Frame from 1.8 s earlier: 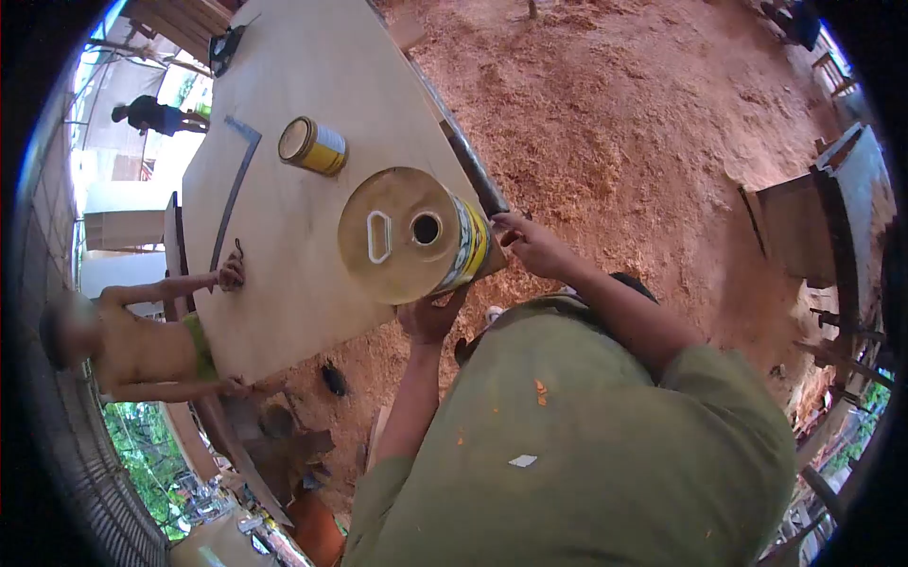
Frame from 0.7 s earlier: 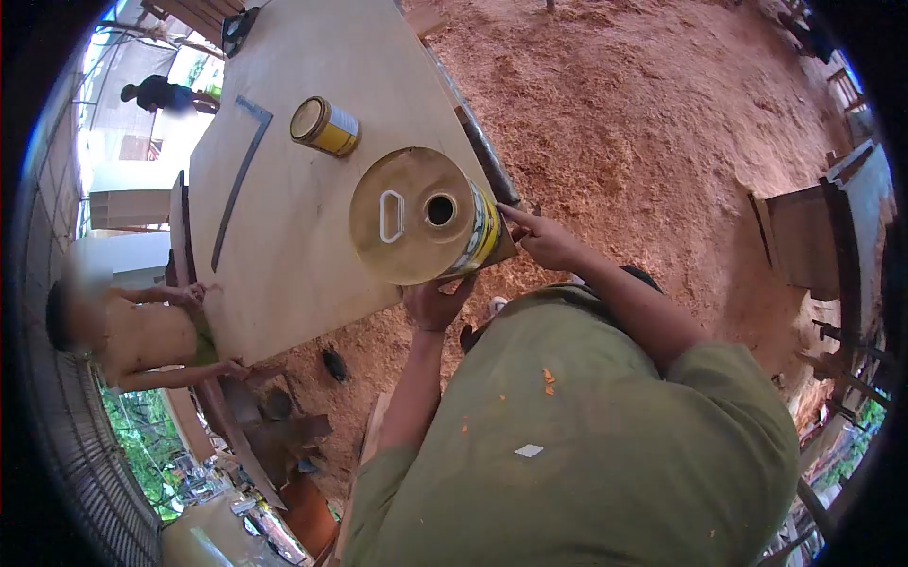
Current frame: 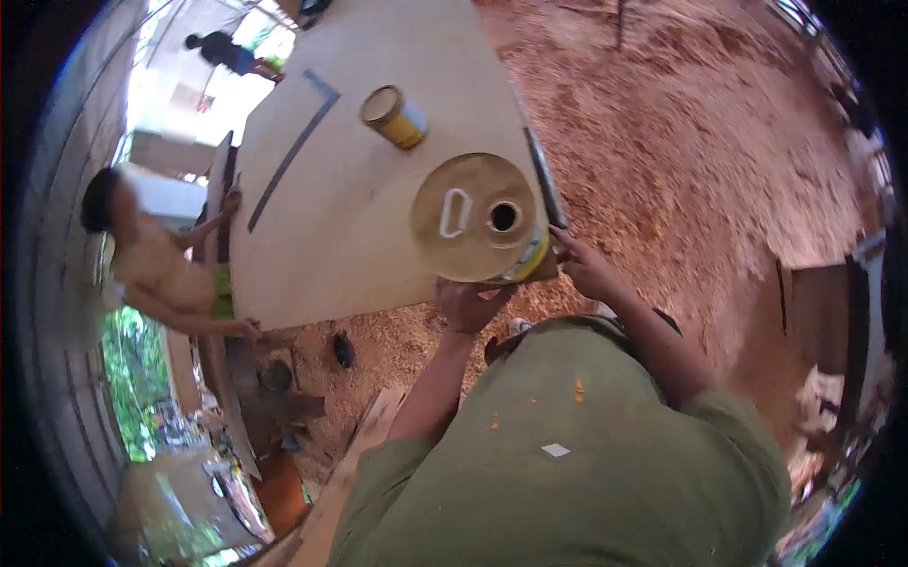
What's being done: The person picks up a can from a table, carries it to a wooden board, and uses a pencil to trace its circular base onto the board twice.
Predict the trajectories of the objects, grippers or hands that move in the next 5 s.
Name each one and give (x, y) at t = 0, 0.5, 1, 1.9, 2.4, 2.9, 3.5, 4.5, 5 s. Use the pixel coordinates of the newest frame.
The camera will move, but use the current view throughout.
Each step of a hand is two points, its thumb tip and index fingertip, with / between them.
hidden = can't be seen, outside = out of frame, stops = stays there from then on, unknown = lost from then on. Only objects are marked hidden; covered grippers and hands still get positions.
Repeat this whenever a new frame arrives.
large green and yellow Boysen can: (480, 221) (493, 218) (478, 222) (470, 235) (475, 224) (484, 216) (499, 213) (468, 228) (466, 231)
right hand: (568, 266)/(548, 228) (563, 263)/(550, 223) (570, 243)/(554, 227) (563, 264)/(547, 225) (569, 263)/(553, 222) (564, 270)/(551, 229) (604, 323)/(601, 322) (550, 255)/(549, 231) (553, 258)/(550, 231)

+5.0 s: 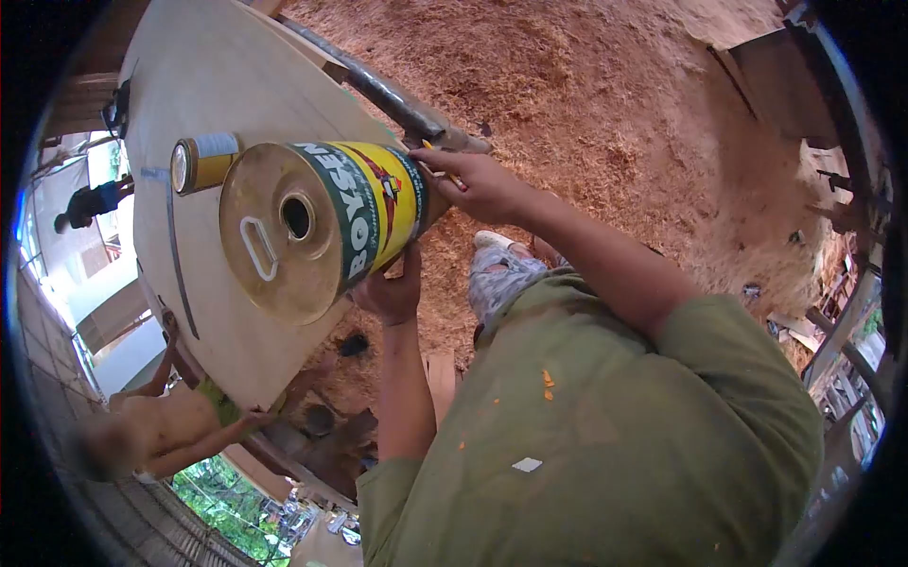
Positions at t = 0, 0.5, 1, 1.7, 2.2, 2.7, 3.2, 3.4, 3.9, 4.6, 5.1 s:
large green and yellow Boysen can: (322, 224) (323, 223) (324, 220) (324, 213) (325, 210) (325, 207) (331, 188) (351, 175) (348, 173) (314, 230) (326, 228)
yellow pencil: (444, 166) (439, 162) (443, 166) (446, 172) (446, 175) (451, 174) hidden hidden hidden (548, 216) (464, 196)
left hand: (411, 240)/(385, 233) (411, 240)/(390, 238) (417, 243)/(389, 243) (412, 240)/(394, 248) (412, 240)/(383, 237) (413, 240)/(380, 235) (422, 250)/(382, 237) (415, 252)/(364, 247) (413, 248)/(364, 241) (227, 303)/(174, 283) (312, 273)/(280, 214)
right hand: (436, 183)/(414, 154) (435, 180)/(414, 155) (438, 183)/(413, 154) (432, 181)/(411, 152) (430, 182)/(410, 153) (434, 183)/(420, 148) (438, 178)/(420, 147) (446, 168)/(428, 139) (436, 173)/(416, 144) (540, 220)/(526, 204) (459, 206)/(453, 179)

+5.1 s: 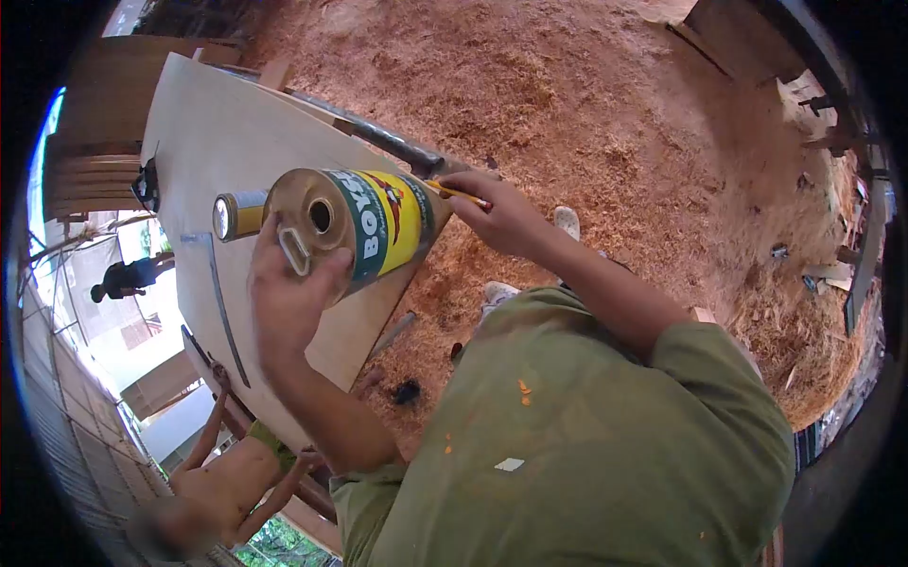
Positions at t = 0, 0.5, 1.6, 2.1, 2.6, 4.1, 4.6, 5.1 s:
yellow pencil: (457, 194) (448, 189) (439, 175) (432, 178) (435, 175) (452, 195) (434, 179) (446, 204)
right hand: (453, 201)/(446, 184) (444, 193)/(437, 180) (433, 179)/(428, 172) (428, 184)/(424, 175) (431, 183)/(428, 173) (439, 200)/(438, 187) (428, 185)/(424, 177) (436, 210)/(437, 199)

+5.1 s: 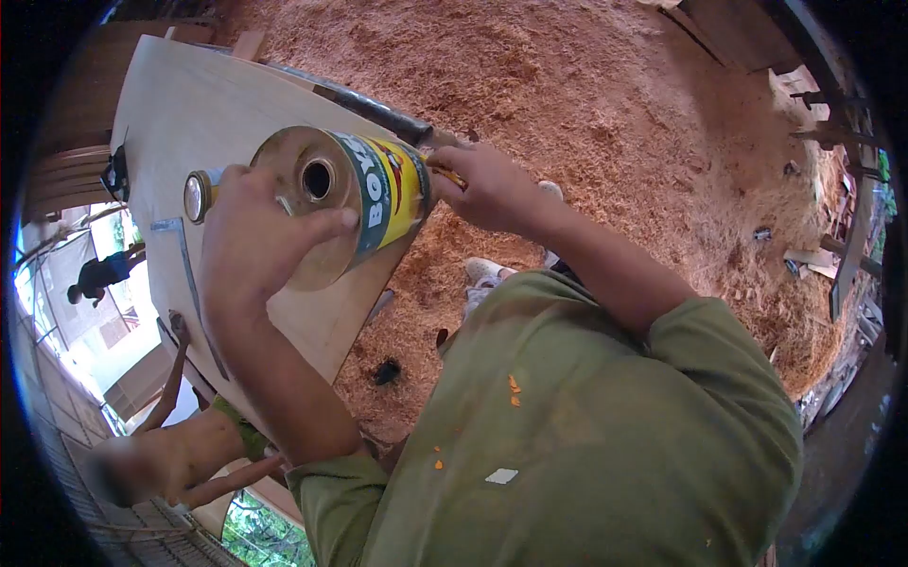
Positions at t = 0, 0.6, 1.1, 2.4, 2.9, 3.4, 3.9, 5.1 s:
large green and yellow Boysen can: (342, 198) (329, 206) (322, 201) (322, 203) (320, 206) (313, 218) (316, 217) (325, 197)
yellow pencil: (445, 173) (448, 203) (449, 224) (448, 244) (460, 177) (457, 171) (453, 174) (441, 132)
left hand: (341, 224)/(285, 183) (348, 216)/(303, 157) (343, 201)/(297, 175) (344, 201)/(301, 160) (341, 219)/(293, 164) (342, 207)/(263, 217) (357, 220)/(287, 222) (340, 214)/(278, 181)
right hand: (435, 180)/(435, 167) (442, 214)/(436, 197) (444, 232)/(444, 217) (437, 235)/(431, 225) (440, 189)/(435, 192) (439, 191)/(435, 196) (437, 193)/(433, 199) (423, 144)/(417, 142)

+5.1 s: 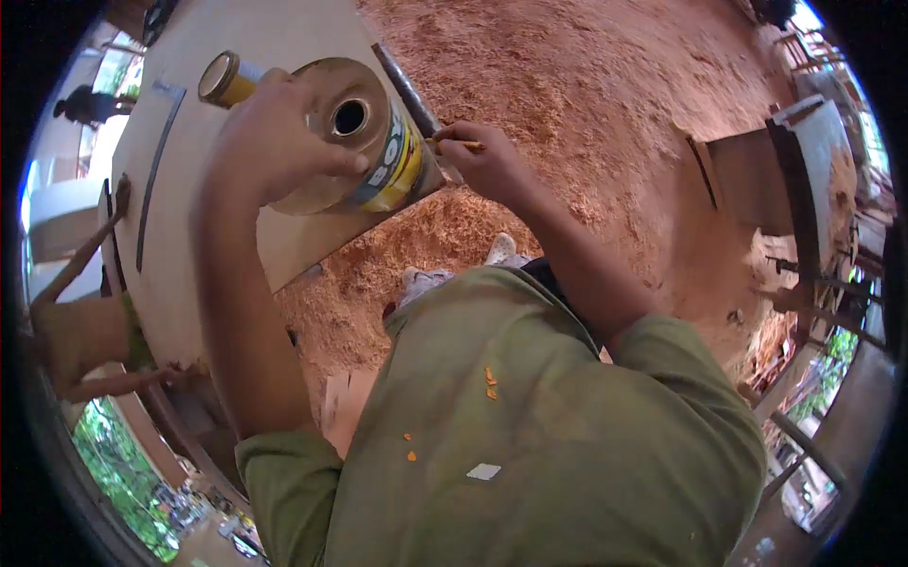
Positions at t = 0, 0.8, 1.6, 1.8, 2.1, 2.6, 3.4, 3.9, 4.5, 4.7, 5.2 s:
large green and yellow Boysen can: (345, 139) (340, 145) (325, 142) (340, 139) (337, 138) (169, 207) (157, 165) stops
yellow pencil: (461, 143) (413, 216) (614, 231) (613, 217) (595, 196) (603, 198) (467, 223) hidden hidden hidden hidden
left hand: (350, 161)/(312, 101) (348, 159)/(320, 103) (341, 172)/(286, 94) (372, 175)/(327, 88) (353, 185)/(305, 112) (163, 210)/(133, 187) (144, 154)/(134, 142) (116, 199)/(108, 204) (186, 195)/(183, 204) (186, 178)/(182, 186) (196, 160)/(190, 163)
right hand: (441, 144)/(435, 140) (405, 237)/(411, 229) (596, 205)/(590, 194) (595, 193)/(589, 184) (576, 183)/(571, 175) (586, 184)/(581, 179) (447, 209)/(461, 202) (447, 194)/(435, 200) (333, 265)/(345, 269) (299, 282)/(316, 278) (279, 290)/(292, 281)

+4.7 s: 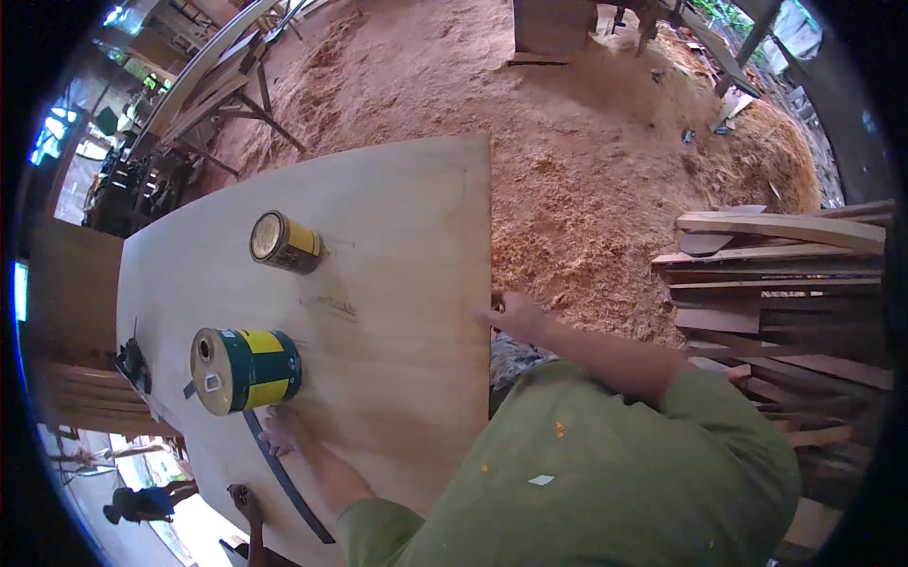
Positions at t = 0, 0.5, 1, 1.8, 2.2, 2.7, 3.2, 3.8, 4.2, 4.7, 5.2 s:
left hand: (284, 412)/(287, 426) (279, 396)/(276, 407) (264, 394)/(263, 408) (275, 390)/(276, 398) unknown
right hand: (476, 309)/(483, 308) (469, 335)/(470, 329) (477, 323)/(478, 320) (474, 325)/(476, 323) (478, 321)/(479, 319) (470, 328)/(470, 326) (467, 330)/(463, 326) stops

